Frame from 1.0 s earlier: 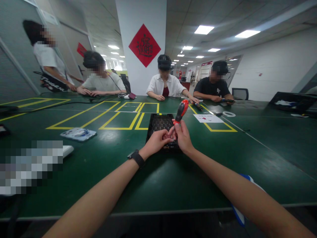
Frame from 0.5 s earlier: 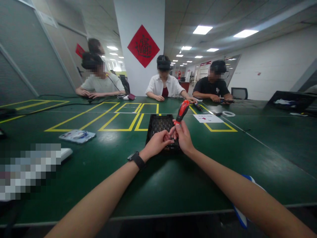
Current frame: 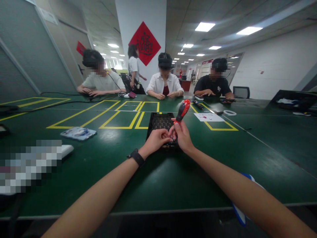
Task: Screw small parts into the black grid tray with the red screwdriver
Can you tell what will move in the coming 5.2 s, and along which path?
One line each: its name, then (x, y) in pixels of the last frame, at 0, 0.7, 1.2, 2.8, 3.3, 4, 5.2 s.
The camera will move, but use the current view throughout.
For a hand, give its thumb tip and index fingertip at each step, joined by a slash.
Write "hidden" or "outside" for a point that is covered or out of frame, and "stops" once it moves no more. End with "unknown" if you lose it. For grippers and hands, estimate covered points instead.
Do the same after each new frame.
red and black screwdriver: (182, 112) (184, 113) (180, 112) (172, 107) (173, 108) (173, 106) (180, 109)
left hand: (173, 140)/(169, 138) (170, 138)/(171, 140) (170, 137)/(169, 139) (168, 132)/(171, 133) (168, 132)/(170, 133) (168, 133)/(170, 137) (174, 138)/(169, 137)

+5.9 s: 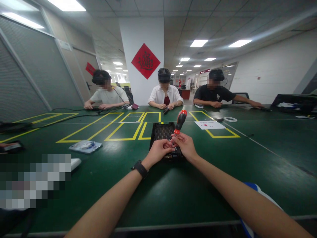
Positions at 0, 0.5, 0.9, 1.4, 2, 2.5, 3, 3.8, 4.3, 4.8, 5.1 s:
red and black screwdriver: (180, 122) (177, 122) (178, 122) (179, 122) (182, 124) (140, 119) (143, 134) (146, 133) stops
black grid tray: (164, 137) (164, 137) (164, 137) (164, 137) (164, 137) (164, 137) (165, 143) (241, 139) (249, 151) stops
left hand: (175, 150)/(172, 149) (174, 148)/(173, 148) (173, 148)/(171, 149) (174, 150)/(171, 149) (173, 145)/(171, 148) (138, 133)/(137, 137) (139, 139)/(137, 143) stops
right hand: (173, 138)/(172, 136) (174, 137)/(171, 135) (174, 137)/(172, 136) (174, 137)/(173, 136) (173, 138)/(173, 136) (182, 134)/(181, 137) (179, 140)/(179, 139) (261, 139)/(261, 137) (273, 152)/(270, 147) unknown

